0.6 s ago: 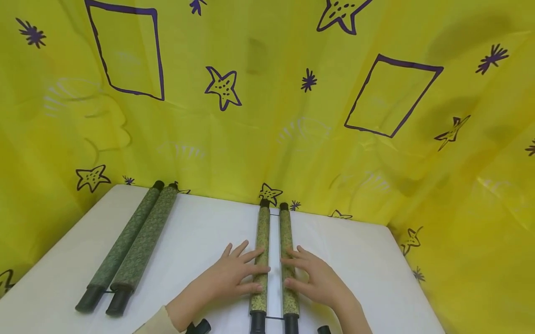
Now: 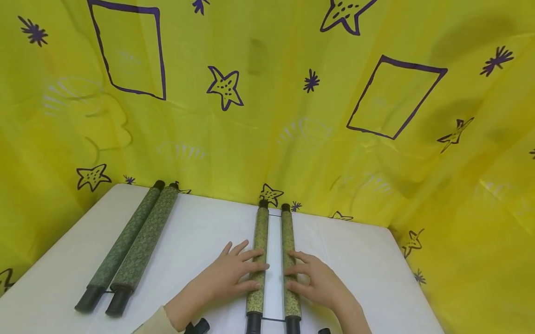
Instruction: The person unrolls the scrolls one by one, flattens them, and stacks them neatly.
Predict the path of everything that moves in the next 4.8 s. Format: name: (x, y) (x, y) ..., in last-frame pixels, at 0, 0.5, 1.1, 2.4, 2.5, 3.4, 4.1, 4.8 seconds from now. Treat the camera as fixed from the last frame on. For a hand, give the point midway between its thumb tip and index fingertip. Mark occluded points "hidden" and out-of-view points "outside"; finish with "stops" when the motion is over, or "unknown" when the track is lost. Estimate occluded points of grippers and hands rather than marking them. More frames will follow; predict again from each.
left hand: (268, 277) (267, 278) (265, 275) (259, 271) (259, 271) (257, 269) (254, 266) (251, 266)
right hand: (288, 281) (291, 282) (293, 280) (299, 277) (300, 277) (306, 278) stops

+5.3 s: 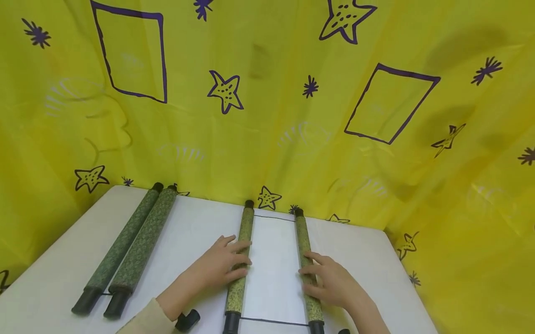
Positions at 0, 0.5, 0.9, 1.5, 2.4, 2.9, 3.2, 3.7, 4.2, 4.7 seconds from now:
left hand: (252, 269) (250, 271) (248, 270) (246, 271) (239, 267) (235, 265) (234, 266) (230, 267) (228, 268) (225, 268)
right hand: (305, 282) (307, 282) (308, 282) (311, 282) (316, 283) (318, 283) (322, 284) (323, 285) (327, 288) (331, 291)

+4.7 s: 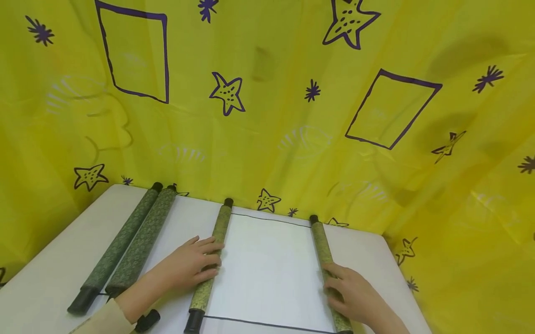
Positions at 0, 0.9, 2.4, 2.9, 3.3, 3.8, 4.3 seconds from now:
left hand: (223, 270) (221, 271) (212, 270) (209, 272) stops
right hand: (329, 295) (334, 296) (340, 300) (343, 300) (344, 302) (343, 303) (349, 300)

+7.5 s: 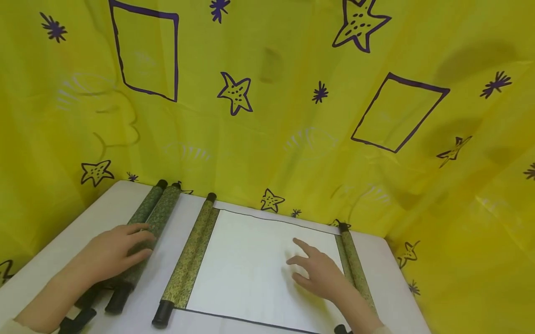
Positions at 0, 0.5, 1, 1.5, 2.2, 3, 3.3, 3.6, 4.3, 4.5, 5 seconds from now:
dark green patterned scroll: (140, 236) (140, 236) (141, 237) (141, 237) (181, 238) (245, 237) stops
left hand: (157, 249) (121, 241) (130, 241) (143, 230) (182, 231) (247, 234) (246, 236) (245, 234) (244, 235) (244, 234) (241, 230)
right hand: (295, 271) (229, 255) (165, 242) (148, 236) (184, 236) (254, 238) (255, 241) (257, 241) (260, 239) stops

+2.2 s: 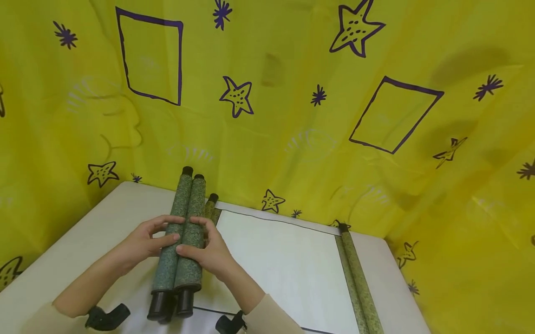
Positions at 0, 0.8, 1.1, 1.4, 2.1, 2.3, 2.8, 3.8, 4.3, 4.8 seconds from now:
dark green patterned scroll: (184, 235) (246, 234) (246, 236) (246, 235) stops
left hand: (185, 229) (248, 232) (247, 234) (246, 232) (245, 233) (244, 232) (242, 228) (239, 225) stops
right hand: (187, 234) (255, 237) (255, 239) (258, 239) (260, 238) (260, 238) (262, 238) (265, 236) stops

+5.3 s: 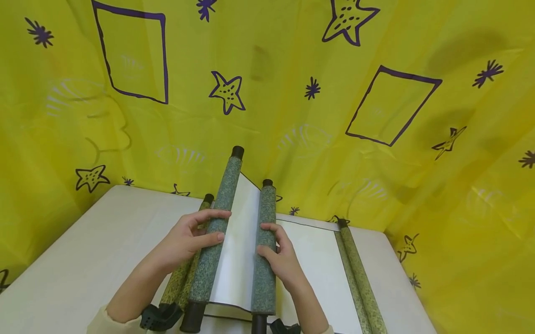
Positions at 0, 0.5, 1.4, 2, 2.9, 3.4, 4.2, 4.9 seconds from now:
dark green patterned scroll: (242, 234) (240, 233) (239, 232) (237, 231) (236, 230) (235, 228) (231, 225) (227, 223)
left hand: (229, 225) (227, 223) (223, 222) (221, 221) (216, 218) (211, 214) (202, 210) (195, 208)

